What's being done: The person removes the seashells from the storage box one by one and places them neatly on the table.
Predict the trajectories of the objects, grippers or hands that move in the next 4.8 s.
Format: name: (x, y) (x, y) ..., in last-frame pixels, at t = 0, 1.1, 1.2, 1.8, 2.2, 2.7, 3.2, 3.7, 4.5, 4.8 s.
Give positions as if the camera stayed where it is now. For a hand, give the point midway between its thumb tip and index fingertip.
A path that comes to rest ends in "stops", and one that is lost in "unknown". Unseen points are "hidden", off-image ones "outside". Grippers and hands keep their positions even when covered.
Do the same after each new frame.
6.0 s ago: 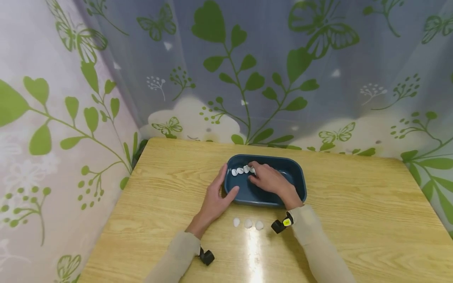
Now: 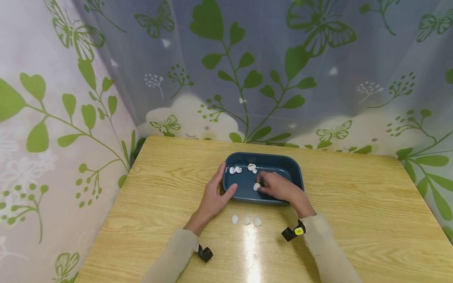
white seashell: (257, 186) (262, 187) (262, 188) (266, 202) (266, 210) (265, 221) stops
right hand: (256, 185) (260, 185) (261, 186) (265, 199) (264, 208) (264, 217) (266, 218) (263, 216) (259, 180) (258, 183)

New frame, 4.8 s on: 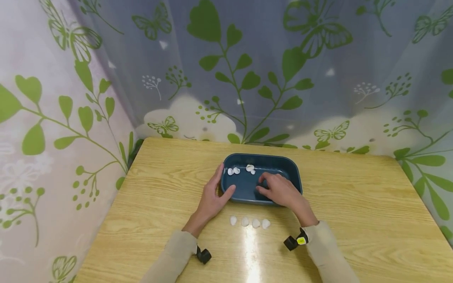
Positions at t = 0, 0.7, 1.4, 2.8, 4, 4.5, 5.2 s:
white seashell: (236, 171) (236, 171) (236, 171) (236, 171) (236, 173) (237, 178) (243, 181)
right hand: (256, 184) (256, 184) (256, 185) (241, 172) (236, 173) (235, 176) (244, 181)

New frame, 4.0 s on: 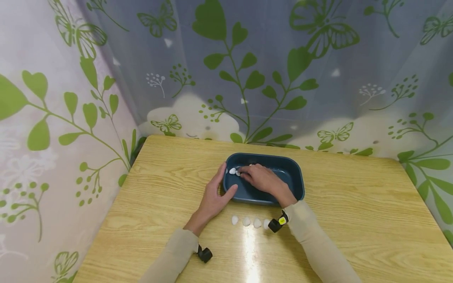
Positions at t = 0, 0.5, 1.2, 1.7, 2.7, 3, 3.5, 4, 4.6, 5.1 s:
white seashell: (239, 172) (239, 178) (246, 181) (246, 181) (258, 188) (258, 189) (260, 189) (258, 187) (253, 194) (244, 206)
right hand: (238, 172) (237, 176) (246, 180) (246, 178) (256, 185) (257, 187) (258, 187) (256, 185) (252, 193) (243, 204)

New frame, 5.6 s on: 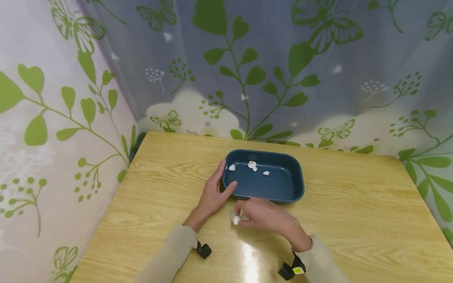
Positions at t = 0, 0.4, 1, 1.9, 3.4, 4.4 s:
white seashell: (236, 220) (233, 229) stops
white seashell: (232, 167) (232, 167) (232, 167) (232, 167) (232, 168) (250, 182)
right hand: (237, 216) (234, 225) (234, 227) (241, 204) (234, 168) (251, 184)

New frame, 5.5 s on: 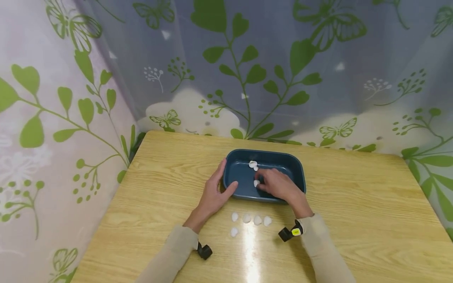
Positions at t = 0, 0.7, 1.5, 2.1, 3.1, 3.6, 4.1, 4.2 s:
white seashell: (256, 183) (256, 185) (256, 185) (255, 186) (256, 186) (257, 183) (254, 200) (251, 212)
right hand: (254, 181) (256, 183) (255, 183) (255, 183) (255, 183) (256, 182) (254, 199) (251, 210)

